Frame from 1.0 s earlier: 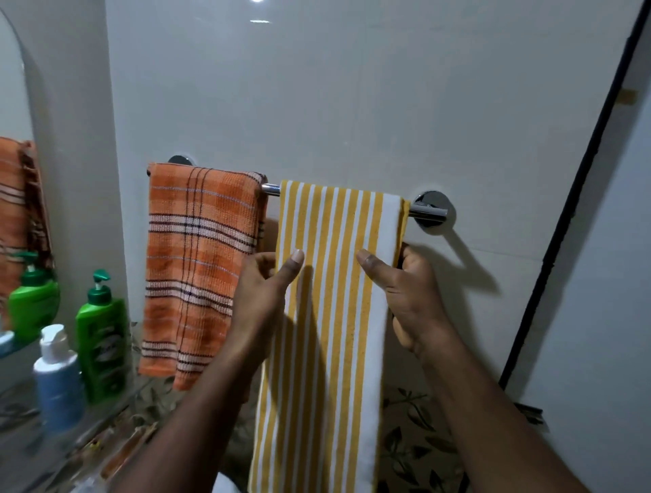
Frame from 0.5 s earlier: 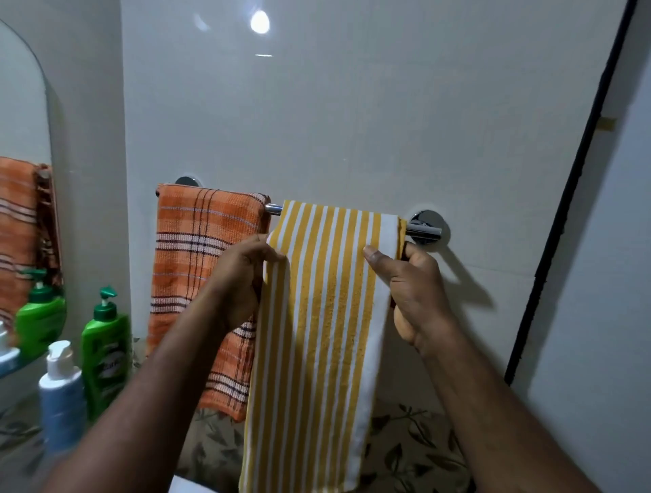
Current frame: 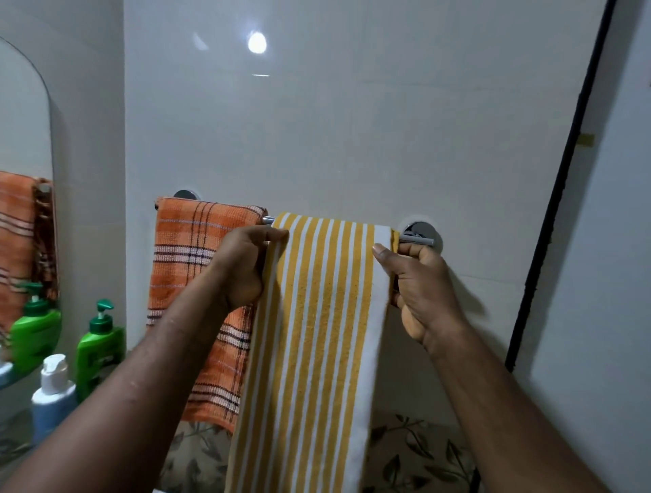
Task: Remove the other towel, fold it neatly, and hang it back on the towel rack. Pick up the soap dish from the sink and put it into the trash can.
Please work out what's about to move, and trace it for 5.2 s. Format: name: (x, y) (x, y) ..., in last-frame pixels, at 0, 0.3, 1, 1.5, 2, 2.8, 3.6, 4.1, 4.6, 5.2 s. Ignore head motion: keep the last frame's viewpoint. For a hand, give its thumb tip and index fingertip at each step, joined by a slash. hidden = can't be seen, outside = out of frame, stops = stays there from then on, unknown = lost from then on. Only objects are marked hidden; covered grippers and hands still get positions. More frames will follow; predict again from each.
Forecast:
yellow and white striped towel: (315, 351) (305, 348) (319, 345) (314, 324) (328, 344) (311, 340) (270, 435) stops
left hand: (282, 239)/(294, 245) (283, 224)/(297, 227) (287, 207)/(285, 209) (298, 197)/(292, 192) (291, 253)/(263, 229) (322, 229)/(323, 217) (248, 335)/(240, 297) (118, 466)/(87, 412) outside outside
right hand: (373, 248)/(377, 247) (371, 245)/(377, 250) (363, 235)/(363, 242) (366, 200)/(396, 191) (373, 215)/(387, 222) (359, 227)/(371, 222) (262, 334)/(259, 317) (152, 418)/(149, 390) outside outside

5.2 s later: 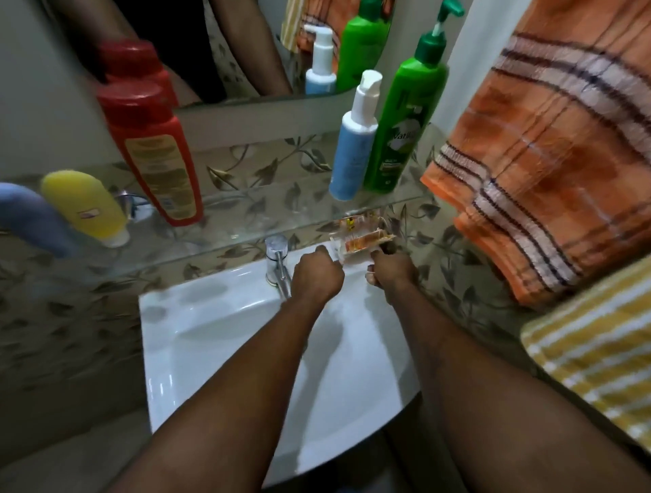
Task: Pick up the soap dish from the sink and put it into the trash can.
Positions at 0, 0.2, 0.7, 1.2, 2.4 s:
clear and orange plastic soap dish: (361, 236) (365, 231) (368, 256) (169, 451) outside
left hand: (338, 259)/(325, 256) (346, 240)/(337, 238) (343, 281)/(334, 278) outside outside
right hand: (368, 252)/(369, 265) (369, 241)/(372, 241) (369, 281)/(367, 284) (179, 483)/(193, 478) (179, 490)/outside

